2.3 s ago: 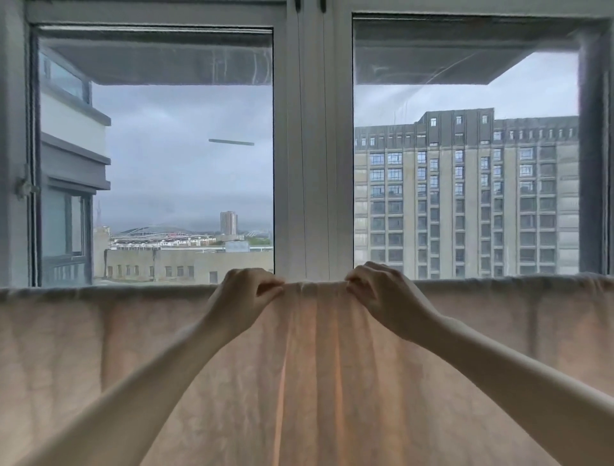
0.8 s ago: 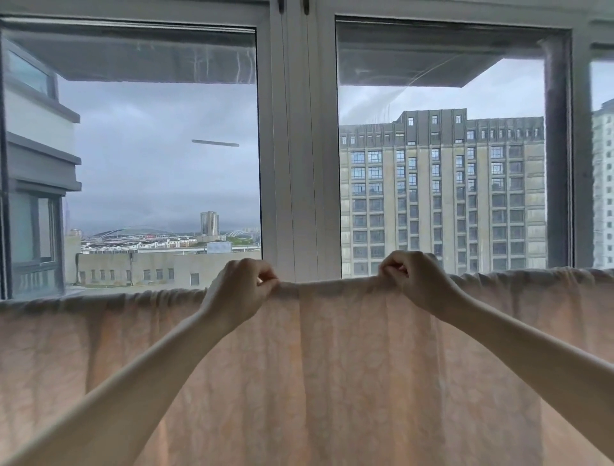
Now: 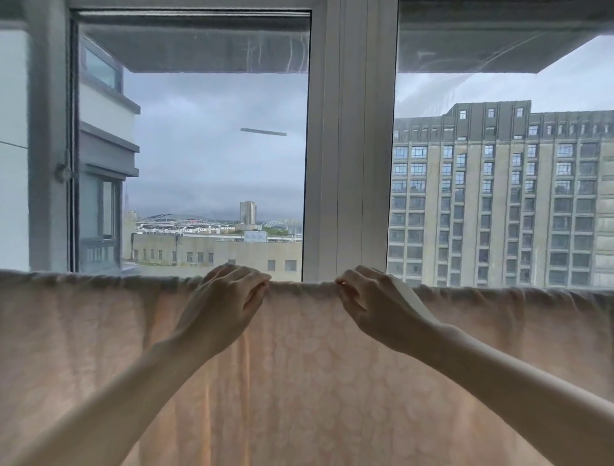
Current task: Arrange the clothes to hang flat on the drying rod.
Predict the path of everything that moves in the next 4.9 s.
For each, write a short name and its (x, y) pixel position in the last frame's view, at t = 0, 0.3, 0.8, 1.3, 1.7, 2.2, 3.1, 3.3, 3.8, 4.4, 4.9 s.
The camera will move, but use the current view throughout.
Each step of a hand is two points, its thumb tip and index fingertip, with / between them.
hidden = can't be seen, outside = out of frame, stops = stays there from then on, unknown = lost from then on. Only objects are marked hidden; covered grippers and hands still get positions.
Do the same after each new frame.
pink leaf-patterned sheet: (307, 375) (251, 377) (199, 376) (204, 368) (209, 357) (190, 368) (145, 366) (132, 370) (129, 371) (68, 371) (16, 367)
left hand: (264, 285)/(267, 282) (213, 280)/(219, 277) (181, 282)/(191, 279) (189, 272)/(189, 278) (204, 256)/(203, 260) (171, 283)/(177, 278) (124, 280)/(136, 275) (104, 276)/(110, 276) (97, 280)/(101, 280) (32, 277)/(45, 270) (6, 272)/(9, 272)
right hand: (338, 286)/(337, 285) (288, 288)/(291, 282) (280, 271)/(282, 280) (244, 284)/(249, 283) (284, 255)/(282, 261) (253, 276)/(252, 272) (191, 278)/(194, 272) (173, 278)/(182, 279) (195, 272)/(201, 277) (89, 279)/(102, 269) (71, 271)/(72, 271)

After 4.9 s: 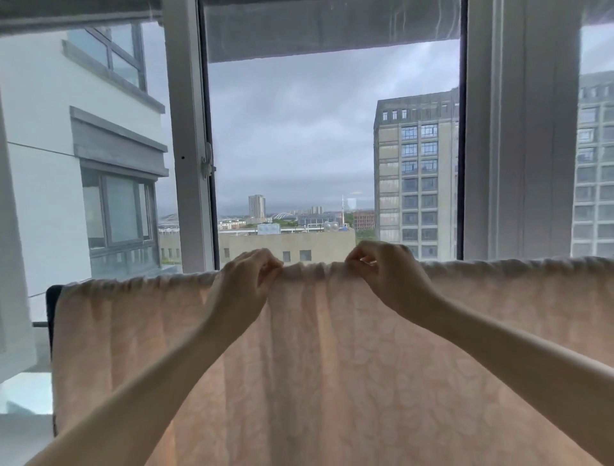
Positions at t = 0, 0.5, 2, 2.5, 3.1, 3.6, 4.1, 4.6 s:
pink leaf-patterned sheet: (331, 367) (332, 391) (282, 371) (222, 371) (201, 378) (201, 375) (206, 373) (203, 378)
left hand: (277, 267)/(281, 267) (281, 287)/(270, 292) (155, 285)/(161, 280) (110, 285)/(118, 285) (135, 289)/(141, 281) (94, 288)/(100, 294) (46, 297)/(43, 307) (91, 299)/(69, 291)
right hand: (349, 262)/(346, 263) (376, 282)/(379, 283) (268, 282)/(270, 270) (186, 277)/(196, 279) (180, 279)/(187, 271) (199, 283)/(205, 286) (194, 287)/(196, 278) (176, 288)/(176, 285)

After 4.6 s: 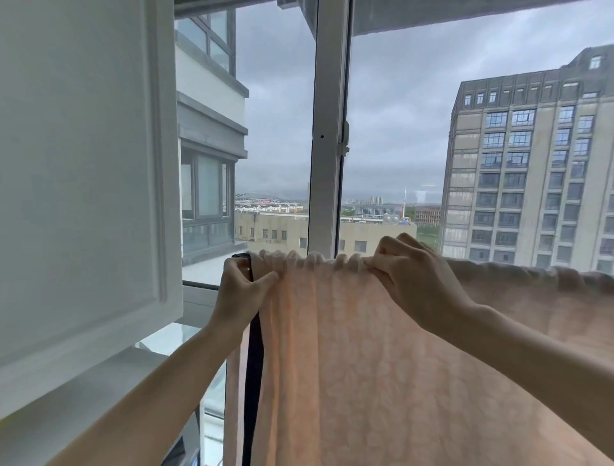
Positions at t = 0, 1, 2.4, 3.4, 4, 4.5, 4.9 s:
pink leaf-patterned sheet: (403, 370) (392, 372) (280, 357) (265, 390) (287, 384) (323, 378) (346, 376)
left hand: (280, 269)/(257, 259) (293, 258)/(276, 242) (132, 249)/(128, 256) (75, 358)/(74, 360) (191, 333)/(192, 327) (228, 268)/(233, 261) (228, 270)/(229, 257)
right hand: (369, 270)/(367, 268) (340, 254)/(344, 263) (244, 240)/(254, 247) (238, 252)/(246, 260) (243, 250)/(243, 255) (255, 255)/(256, 259) (304, 254)/(306, 255)

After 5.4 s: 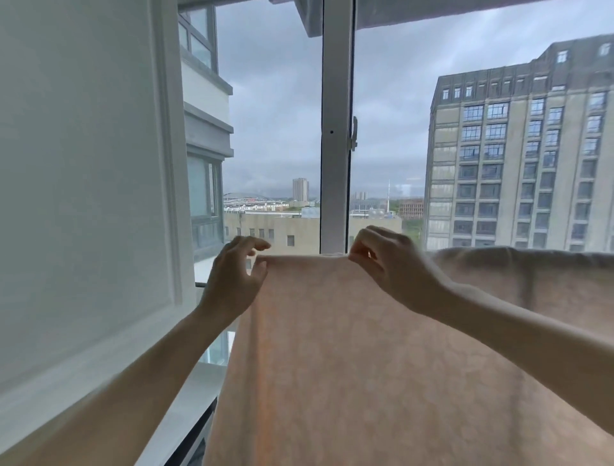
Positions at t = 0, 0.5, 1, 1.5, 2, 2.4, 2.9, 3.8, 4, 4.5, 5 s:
pink leaf-patterned sheet: (403, 365) (440, 365) (453, 364) (482, 363) (481, 369) (501, 361) (514, 356) (542, 359) (552, 361) (593, 368) outside
left hand: (265, 259)/(270, 250) (308, 261)/(313, 254) (329, 263)/(326, 255) (391, 270)/(388, 252) (380, 269)/(377, 250) (457, 272)/(448, 248) (470, 285)/(461, 246) (518, 284)/(503, 244) (521, 288)/(499, 244) (539, 286)/(511, 247) outside/(585, 251)
right hand: (349, 256)/(356, 257) (413, 246)/(424, 261) (435, 256)/(438, 259) (445, 272)/(447, 274) (466, 229)/(461, 230) (500, 239)/(495, 240) (548, 251)/(541, 243) (567, 246)/(558, 247) (595, 245)/(581, 235) outside outside

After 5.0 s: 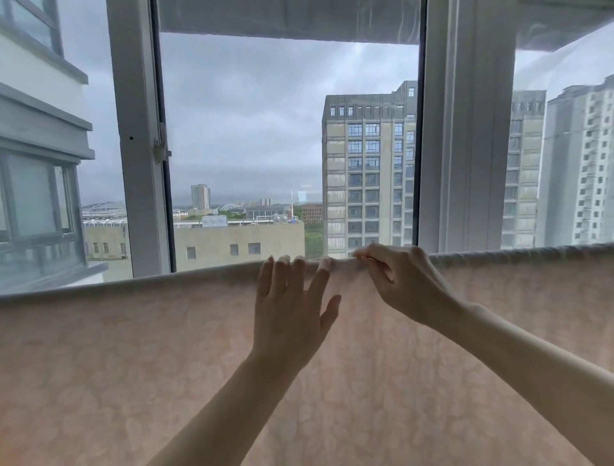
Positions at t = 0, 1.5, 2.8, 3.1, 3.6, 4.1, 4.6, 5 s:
pink leaf-patterned sheet: (336, 370) (383, 359) (445, 357) (458, 354) (484, 352) (484, 350) (519, 357) (510, 353)
left hand: (331, 293)/(317, 261) (373, 294)/(367, 255) (424, 293)/(397, 253) (438, 289)/(404, 255) (473, 288)/(440, 258) (469, 289)/(434, 257) (516, 290)/(488, 253) (506, 291)/(487, 251)
right hand: (368, 257)/(352, 252) (422, 260)/(417, 254) (461, 248)/(456, 244) (488, 246)/(485, 245) (517, 251)/(505, 242) (546, 236)/(543, 239) (549, 255)/(547, 255) (542, 249)/(534, 248)

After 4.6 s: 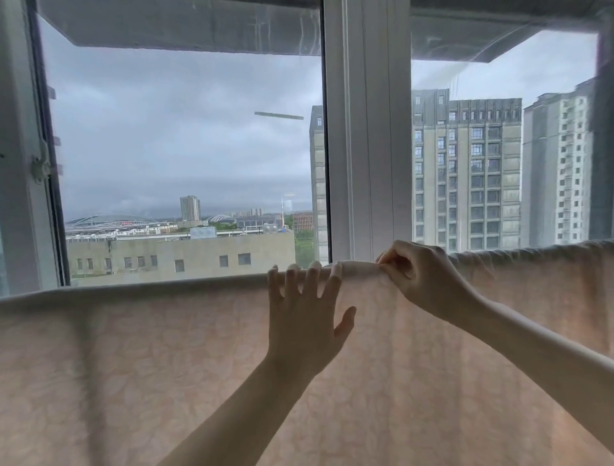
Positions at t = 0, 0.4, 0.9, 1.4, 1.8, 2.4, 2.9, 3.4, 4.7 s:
pink leaf-patterned sheet: (341, 380) (337, 375) (343, 372) (396, 370) (389, 365) (438, 366) (440, 362) (439, 360) (491, 359)
left hand: (348, 307)/(329, 268) (342, 307)/(329, 266) (342, 305)/(328, 266) (391, 296)/(369, 265) (387, 295)/(366, 263) (440, 285)/(409, 260) (433, 288)/(401, 261) (438, 286)/(408, 264) (501, 286)/(466, 260)
right hand: (382, 268)/(379, 268) (381, 262)/(376, 261) (397, 254)/(396, 257) (415, 261)/(412, 257) (422, 257)/(416, 255) (464, 258)/(464, 261) (462, 239)/(454, 241) (450, 236)/(462, 252) (544, 241)/(541, 241)

